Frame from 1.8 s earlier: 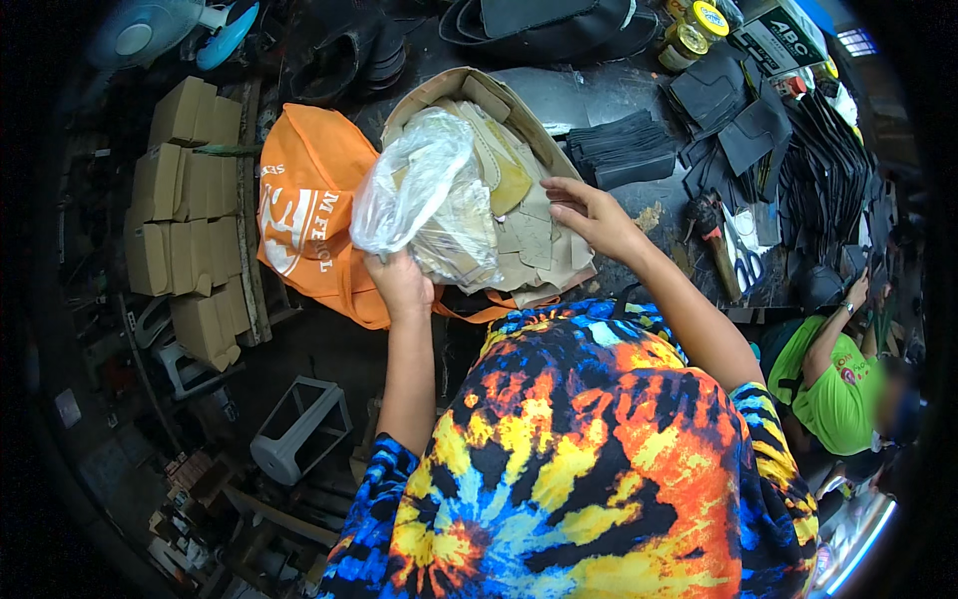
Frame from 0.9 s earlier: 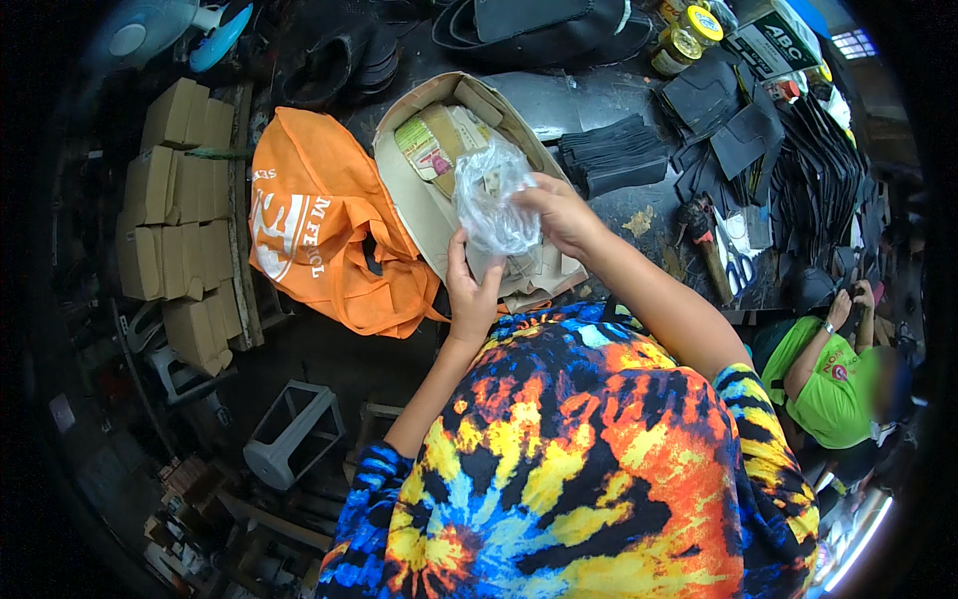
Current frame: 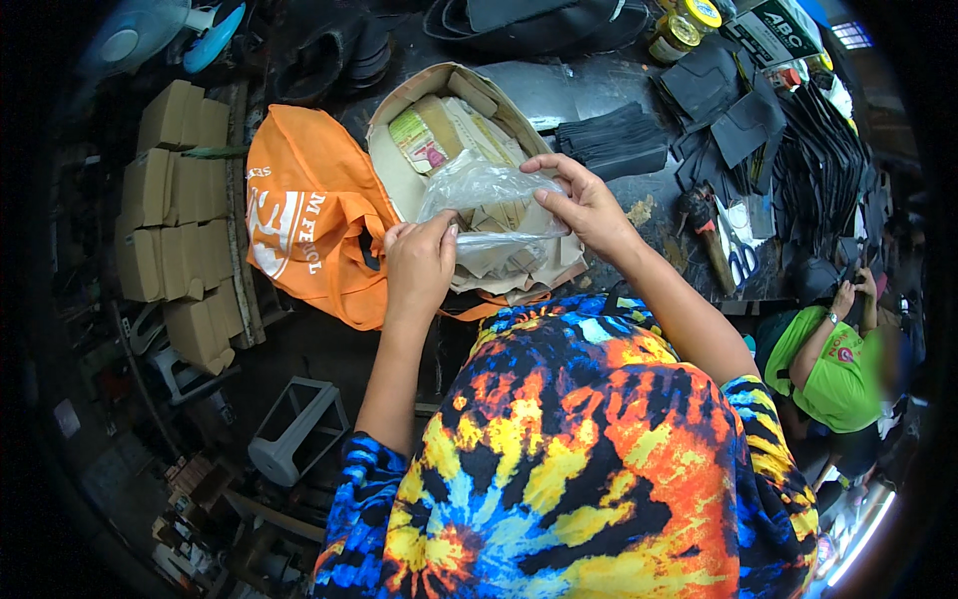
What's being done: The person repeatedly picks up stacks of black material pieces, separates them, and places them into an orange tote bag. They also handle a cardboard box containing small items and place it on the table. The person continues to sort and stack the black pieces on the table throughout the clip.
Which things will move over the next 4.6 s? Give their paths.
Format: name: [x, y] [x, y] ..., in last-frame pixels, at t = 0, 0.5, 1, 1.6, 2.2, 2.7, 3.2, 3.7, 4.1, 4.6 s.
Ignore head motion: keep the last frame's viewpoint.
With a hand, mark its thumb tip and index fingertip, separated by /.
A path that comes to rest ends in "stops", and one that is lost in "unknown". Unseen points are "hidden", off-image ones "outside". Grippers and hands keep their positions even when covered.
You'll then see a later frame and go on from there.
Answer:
clear plastic bag of pattern pieces: [494, 214] [489, 234] [495, 236] [492, 240] [500, 221] [600, 199] [610, 196] stops
stack of narrow black strips: [611, 142] [611, 142] [597, 148] [632, 129] [628, 119] stops
left hand: [454, 231]/[453, 218] [484, 262]/[468, 218] [477, 258]/[464, 213] [465, 256]/[453, 220] [482, 241]/[481, 207] [486, 182]/[436, 147] [465, 187]/[458, 145] [463, 201]/[454, 158] [449, 200]/[450, 158] [498, 208]/[470, 165]
right hand: [535, 200]/[521, 174] [546, 274]/[531, 260] [612, 186]/[588, 113] [604, 126]/[642, 105] [522, 284]/[509, 188] [625, 182]/[616, 183] [645, 177]/[630, 175] stops

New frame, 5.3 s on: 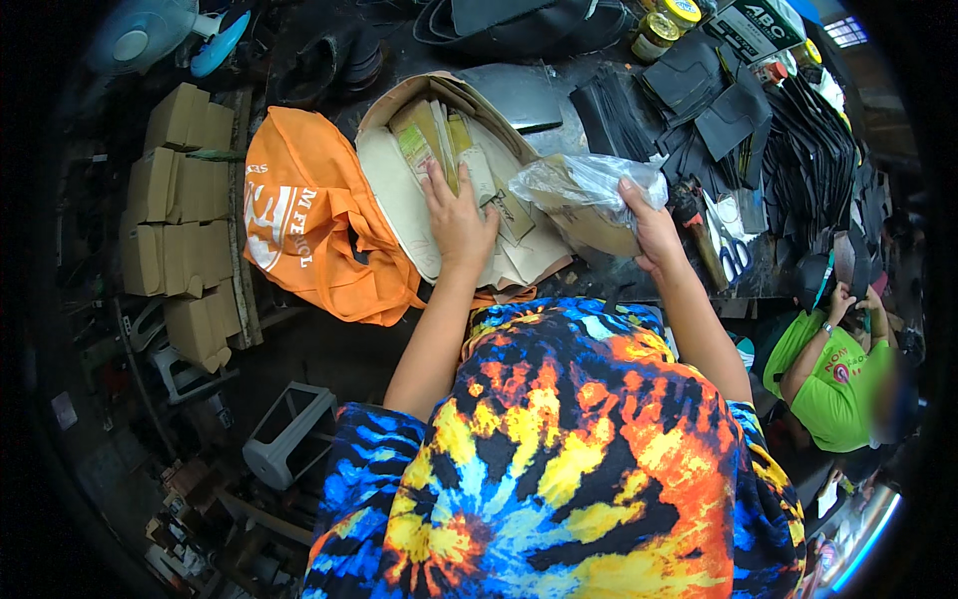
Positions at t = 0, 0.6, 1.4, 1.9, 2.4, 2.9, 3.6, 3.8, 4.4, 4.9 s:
bundle of cardboard patterns with a green and pink label: [433, 147] [402, 146] [408, 145] [404, 155] [400, 153] [403, 148] [399, 151] [392, 155] stops
long cardboard pattern strip: hidden [474, 220] [474, 220] [474, 220] [474, 220] [463, 231] [515, 258] [529, 250] [601, 107] [605, 131]
short cardboard pattern strip with handwriting: [509, 211] [509, 211] [509, 211] [516, 222] [520, 230] [509, 221] [490, 208] [500, 197] [487, 207] [485, 202]
left hand: [487, 208]/[462, 165] [417, 213]/[423, 167] [435, 211]/[430, 167] [434, 226]/[433, 181] [436, 225]/[433, 179] [439, 224]/[437, 178] [476, 215]/[433, 172] [460, 225]/[424, 178] [450, 227]/[421, 180] [452, 225]/[421, 178]
right hand: [623, 179]/[608, 176] [627, 178]/[612, 177] [591, 197]/[586, 161] [475, 214]/[490, 191] [505, 211]/[503, 208] [460, 200]/[470, 204] [509, 230]/[513, 218] [526, 226]/[529, 213] [622, 96]/[624, 74] [499, 223]/[510, 198]

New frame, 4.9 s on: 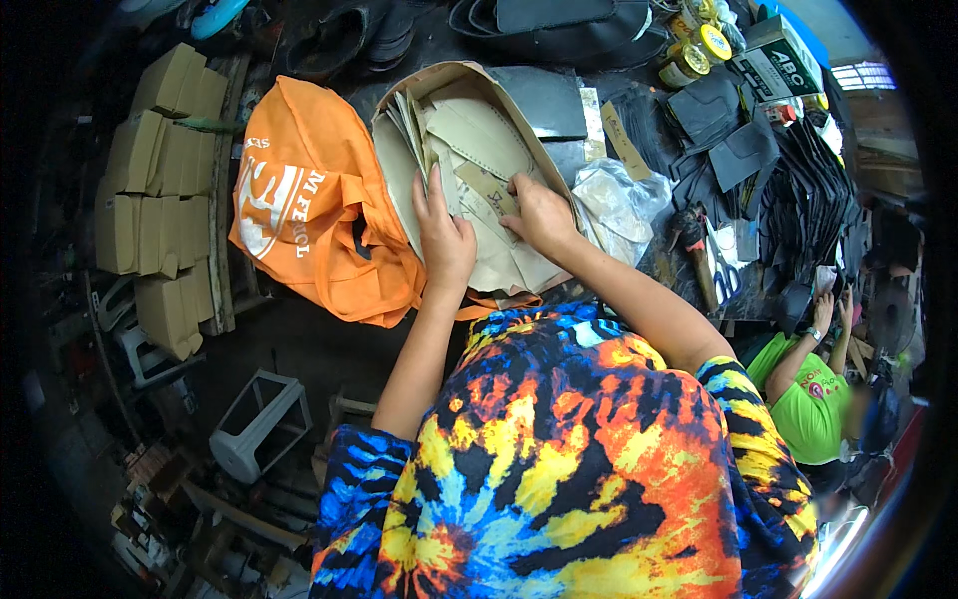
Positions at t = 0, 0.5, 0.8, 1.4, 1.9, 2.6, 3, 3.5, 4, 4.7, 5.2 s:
clear plastic bag of pattern pieces: [620, 208] [620, 208] [620, 208] [605, 204] [614, 205] [443, 186] [443, 186] [443, 186] [443, 186] hidden hidden
shallow cardboard box: [474, 180] [474, 180] [474, 180] [474, 180] [472, 177] [475, 180] [465, 179] [538, 119] [807, 71] [795, 80] [812, 96]
bundle of cardboard patterns with a green and pink label: [410, 138] [423, 134] [430, 129] [479, 127] [479, 127] [479, 127] [479, 127] [479, 127] hidden hidden hidden
short cardboard pattern strip with handwriting: [491, 196] [623, 116] [586, 121] stops
left hand: [457, 216]/[432, 165] [455, 215]/[440, 160] [451, 214]/[435, 156] [493, 203]/[459, 151] [411, 218]/[390, 194] [436, 243]/[428, 219] [424, 224]/[432, 212] [472, 197]/[473, 165] [803, 30]/[785, 24] [554, 141]/[548, 106] [519, 231]/[511, 194]
right hand: [503, 219]/[516, 194] [634, 132]/[633, 129] [602, 232]/[600, 225] [579, 261]/[609, 188] [636, 242]/[637, 200] [529, 198]/[545, 180] [502, 202]/[513, 181] [611, 188]/[624, 129] [840, 113]/[831, 97] [853, 96]/[827, 74] [840, 158]/[840, 143]

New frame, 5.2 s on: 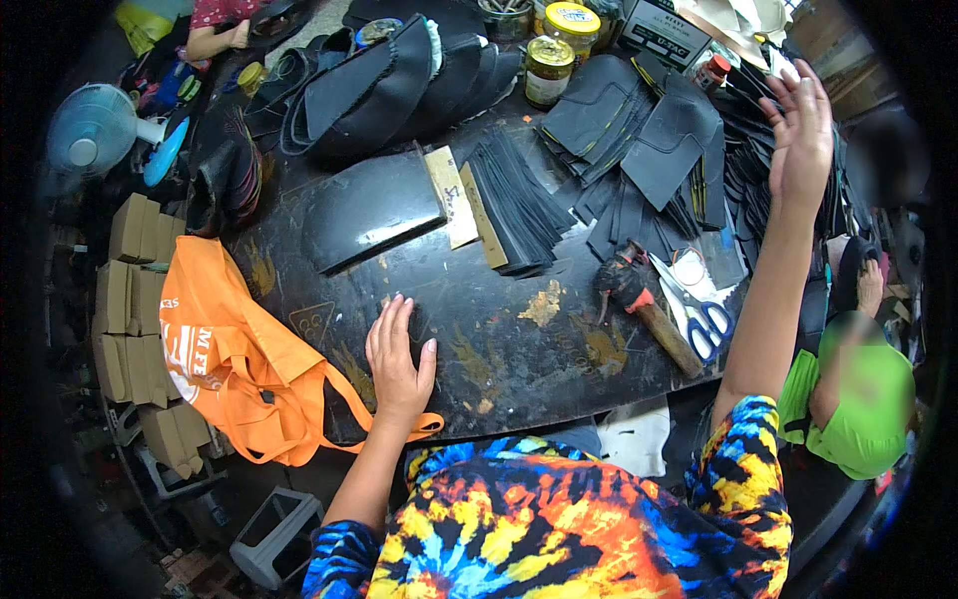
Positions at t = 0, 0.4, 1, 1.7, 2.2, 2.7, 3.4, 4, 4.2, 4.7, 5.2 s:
gray mesh zipper pouch: hidden hidden [736, 269] [735, 237] [814, 205] [547, 312] [533, 371] [552, 342] [526, 359] [490, 396] [516, 406]
left hand: [430, 341]/[408, 303] [426, 334]/[411, 300] [420, 325]/[408, 292] [440, 335]/[425, 299] [471, 336]/[451, 293] [465, 332]/[434, 281] [547, 401]/[544, 393] [572, 337]/[541, 329] [510, 313]/[521, 299] [467, 397]/[440, 397] [472, 366]/[494, 350]
right hand: [804, 84]/[795, 65] [507, 345]/[490, 309] [514, 428]/[505, 402] [743, 221]/[757, 224] [852, 200]/[866, 214] [646, 295]/[664, 292] [584, 360]/[588, 352] [576, 252]/[570, 254] [527, 329]/[510, 291] [562, 341]/[542, 326] [568, 368]/[546, 358]

